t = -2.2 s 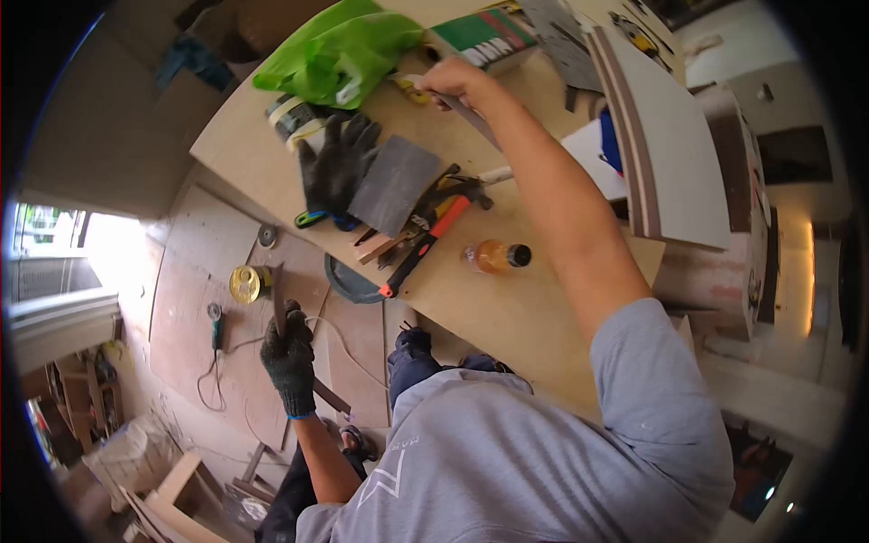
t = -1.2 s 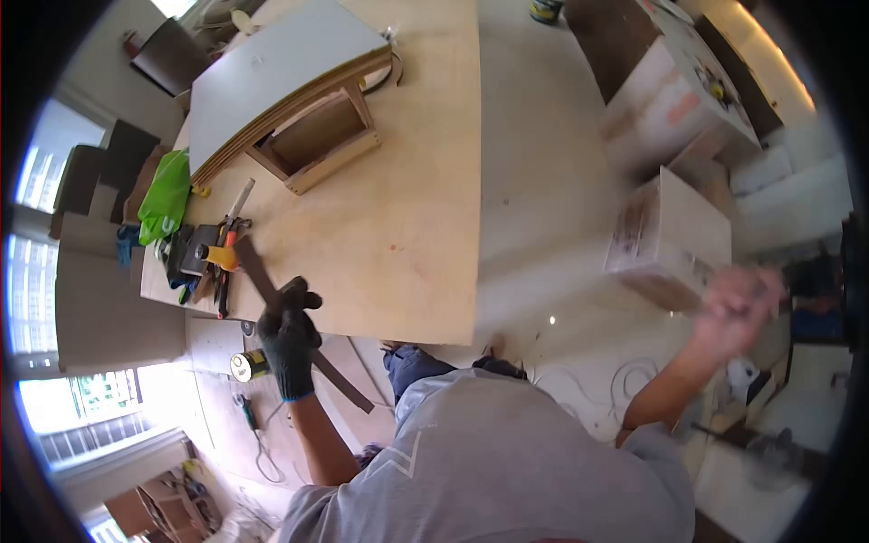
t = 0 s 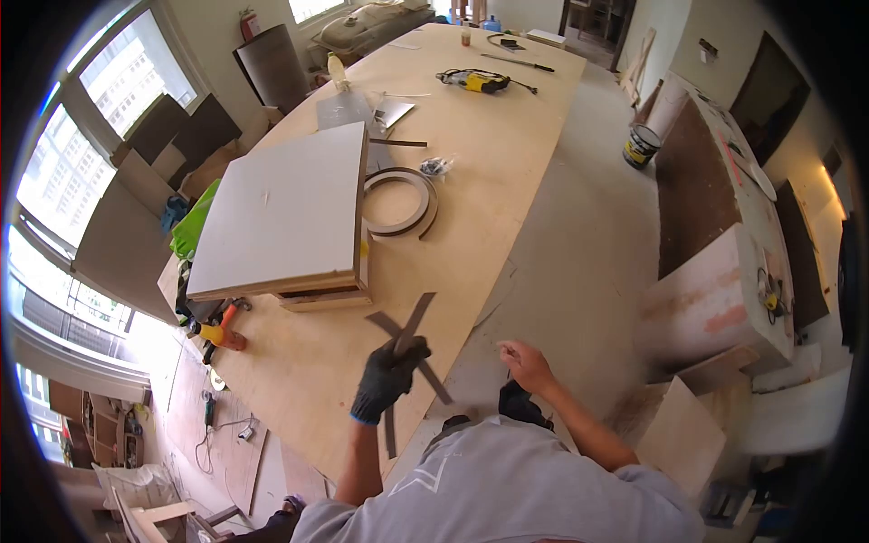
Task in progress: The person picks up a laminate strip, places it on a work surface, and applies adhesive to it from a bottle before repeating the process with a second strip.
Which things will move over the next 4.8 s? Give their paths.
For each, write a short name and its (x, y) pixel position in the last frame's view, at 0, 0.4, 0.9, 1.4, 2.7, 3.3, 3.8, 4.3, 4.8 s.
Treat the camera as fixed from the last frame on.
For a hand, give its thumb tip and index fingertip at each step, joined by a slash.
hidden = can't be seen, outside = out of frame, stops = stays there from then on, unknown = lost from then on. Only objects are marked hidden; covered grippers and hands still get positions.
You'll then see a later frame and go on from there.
single brown laminate strip: (411, 357) (404, 346) (442, 398) (456, 384) (396, 453) (400, 520) outside (368, 480) (363, 371)
pair of brown laminate strips: (395, 367) (390, 368) (425, 419) (436, 404) (410, 467) (415, 526) outside (326, 485) (356, 413)
stained grey laminate sheet: (345, 111) (345, 111) (345, 141) (327, 114) (522, 201) (451, 323) (367, 398) (383, 400) (383, 400)
left hand: (421, 351)/(424, 343) (403, 334)/(403, 333) (431, 380)/(428, 383) (444, 365)/(442, 370) (409, 459)/(404, 455) (418, 528)/(414, 525) outside (333, 477)/(332, 473) (374, 393)/(363, 378)
right hand: (503, 355)/(500, 342) (427, 219)/(409, 214) (374, 163)/(383, 163) (360, 125)/(353, 127) (537, 266)/(531, 268) (418, 433)/(428, 444) (344, 514)/(351, 517) outside (316, 484)/(308, 483)

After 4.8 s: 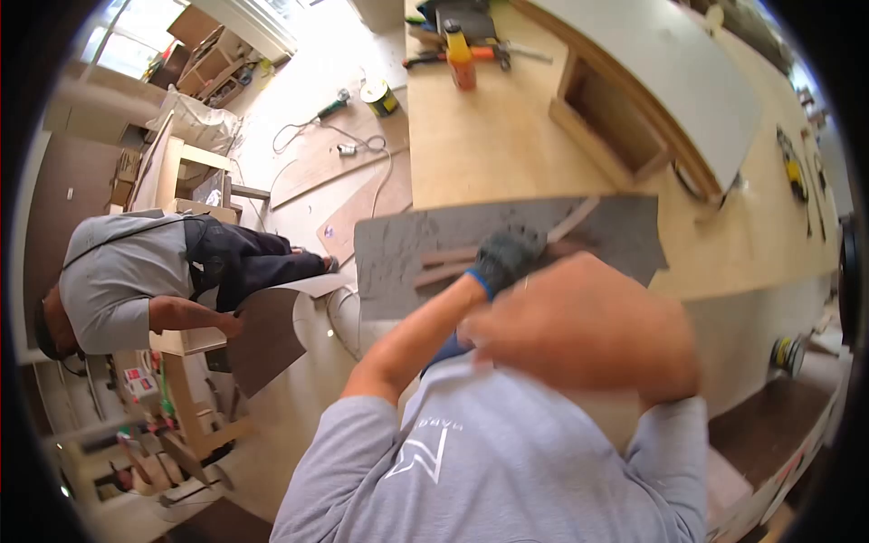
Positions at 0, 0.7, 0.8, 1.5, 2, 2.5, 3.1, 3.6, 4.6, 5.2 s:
single brown laminate strip: (550, 240) (519, 288) stops
pair of brown laminate strips: (496, 257) (494, 264) (494, 264) (481, 270) (466, 308) (437, 285) (415, 232) (466, 211) (506, 255) (460, 300)
amber adhesive bottle with black cap: (460, 58) (446, 64) (458, 93) (638, 305) (631, 320) stops
left hand: (533, 265)/(540, 242) (396, 346)/(374, 336) (407, 341)/(391, 327) (468, 281)/(467, 272) (446, 331)/(445, 308) (418, 304)/(417, 283) (394, 224)/(397, 205) (435, 283)/(437, 251) (473, 291)/(488, 270) (407, 290)/(419, 292)
right hand: (498, 358)/(480, 340) (436, 81)/(445, 58) (448, 111)/(457, 85) (615, 306)/(642, 290) (498, 322)/(490, 305) (495, 295)/(496, 286) (469, 324)/(464, 304) (521, 245)/(524, 210) (589, 212)/(600, 167) (530, 290)/(543, 244)

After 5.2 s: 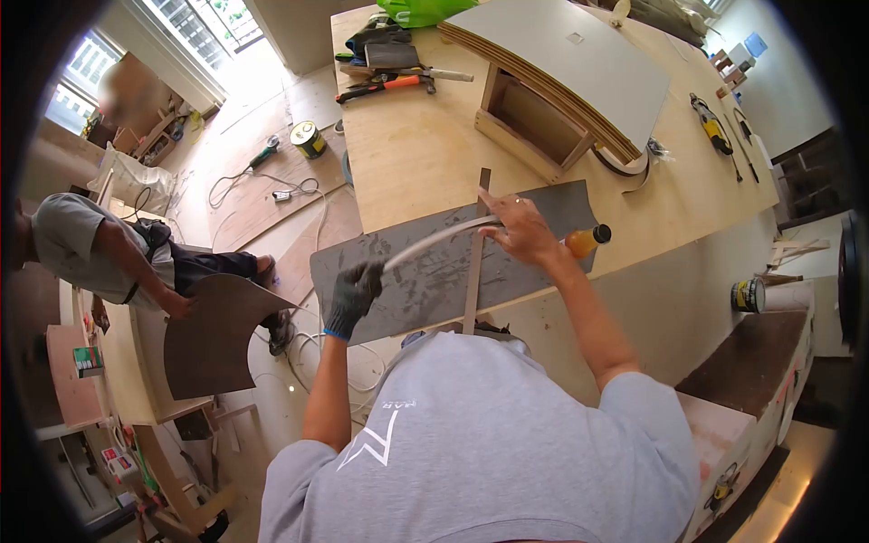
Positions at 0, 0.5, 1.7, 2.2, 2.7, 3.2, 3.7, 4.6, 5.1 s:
single brown laminate strip: (475, 258) (484, 256) (439, 177) (411, 176) (410, 200) (390, 184) (430, 185) (476, 258) (468, 266)
pair of brown laminate strips: (428, 242) (409, 252) stops
amber adhesive bottle with black cap: (582, 243) (582, 243) (582, 243) (582, 243) (582, 243) (582, 243) (582, 243) (582, 240) (561, 250)
left hand: (375, 260)/(385, 264) (389, 280)/(377, 274) (430, 253)/(414, 209) (330, 148)/(332, 132) (355, 190)/(344, 168) (346, 212)/(362, 202) (409, 231)/(412, 223) (450, 291)/(443, 266) (419, 296)/(423, 279)
right hand: (484, 230)/(485, 190) (477, 202)/(491, 200) (461, 194)/(452, 183) (428, 275)/(431, 268) (450, 259)/(445, 243) (441, 240)/(436, 237) (460, 195)/(461, 192) (571, 256)/(592, 246) (534, 262)/(548, 241)

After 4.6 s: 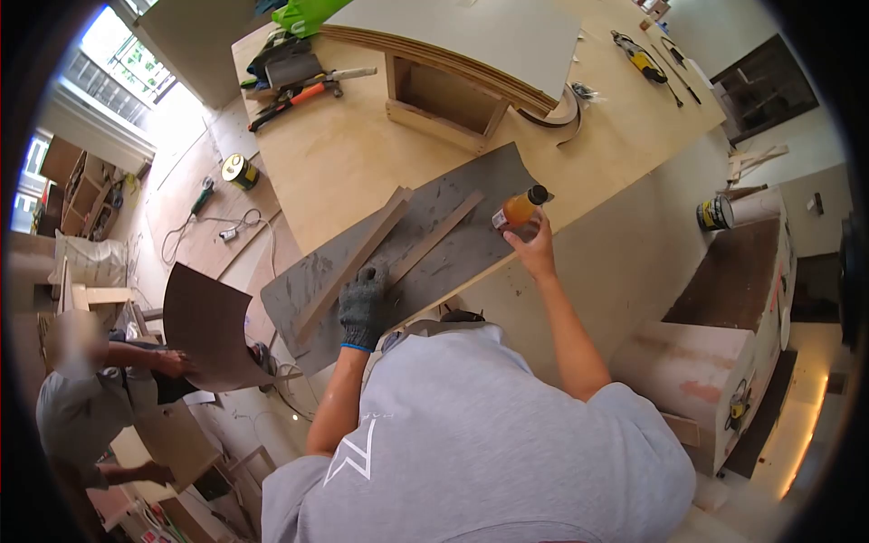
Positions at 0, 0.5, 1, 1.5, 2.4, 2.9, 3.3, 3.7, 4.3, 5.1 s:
amber adhesive bottle with black cap: (519, 209) (498, 226) (490, 223) stops
left hand: (397, 294)/(384, 271) (369, 308)/(367, 290) (372, 306)/(366, 287) (371, 303)/(366, 285) stops
right hand: (513, 226)/(533, 212) (475, 244)/(485, 218) (504, 263)/(503, 247) (442, 260)/(444, 257) (447, 264)/(448, 257) (445, 253)/(445, 253) (445, 253)/(448, 251) (445, 256)/(447, 255) (450, 263)/(446, 254) (449, 263)/(447, 257)

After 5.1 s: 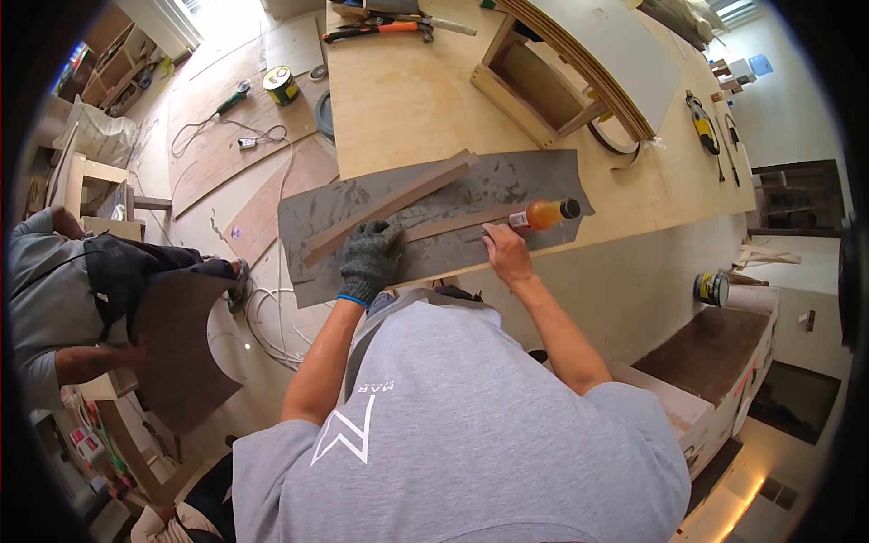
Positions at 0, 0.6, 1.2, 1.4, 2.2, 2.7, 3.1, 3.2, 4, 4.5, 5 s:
amber adhesive bottle with black cap: (543, 214) (543, 214) (543, 214) (543, 214) (543, 214) (543, 214) (543, 214) (543, 214) (533, 264) (456, 192) (545, 231)
left hand: (398, 247)/(398, 231) (397, 247)/(399, 231) (397, 248)/(398, 232) (397, 248)/(398, 232) (398, 247)/(399, 231) (398, 247)/(397, 230) (396, 251)/(392, 233) (397, 250)/(393, 234) (464, 305)/(487, 257) (487, 248)/(476, 198) (525, 254)/(544, 194)
right hand: (486, 238)/(486, 232) (483, 229)/(483, 227) (486, 229)/(485, 230) (485, 229)/(486, 227) (470, 261)/(473, 259) (476, 263)/(478, 260) (547, 279)/(562, 263) (530, 230)/(558, 207) (621, 296)/(543, 213) (536, 209)/(513, 162) (560, 228)/(529, 215)

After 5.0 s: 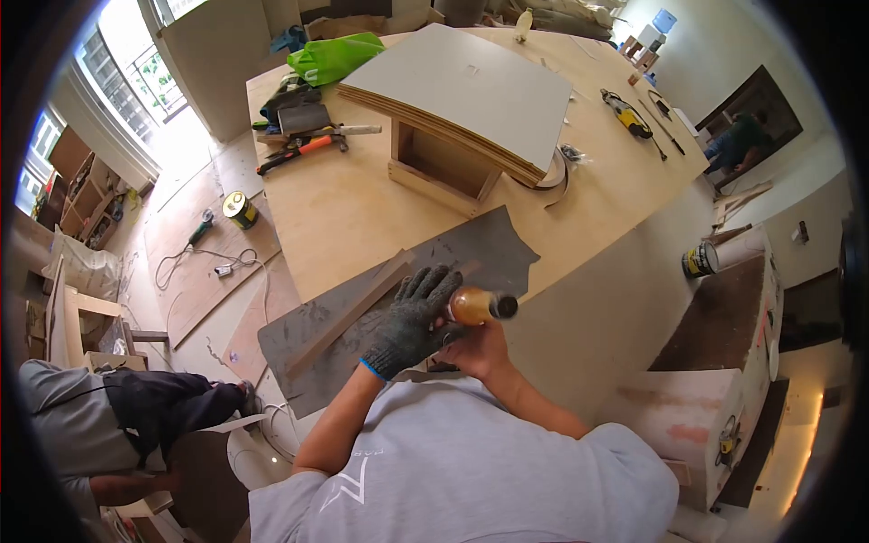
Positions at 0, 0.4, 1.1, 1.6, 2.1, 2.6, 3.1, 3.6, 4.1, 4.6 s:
amber adhesive bottle with black cap: (474, 305) (523, 274) (421, 302) (456, 277) (449, 282) (416, 306) (398, 316) (455, 280) (494, 253) (474, 270)
left hand: (457, 334)/(456, 277) (365, 375)/(354, 349) (365, 378)/(353, 355) stops
right hand: (487, 298)/(454, 297) (554, 272)/(546, 255) (406, 321)/(418, 287) (428, 294)/(435, 282) (425, 294)/(426, 293) (403, 317)/(410, 304) (396, 320)/(400, 308) (433, 296)/(441, 286) (466, 270)/(477, 259) (450, 288)/(458, 276)

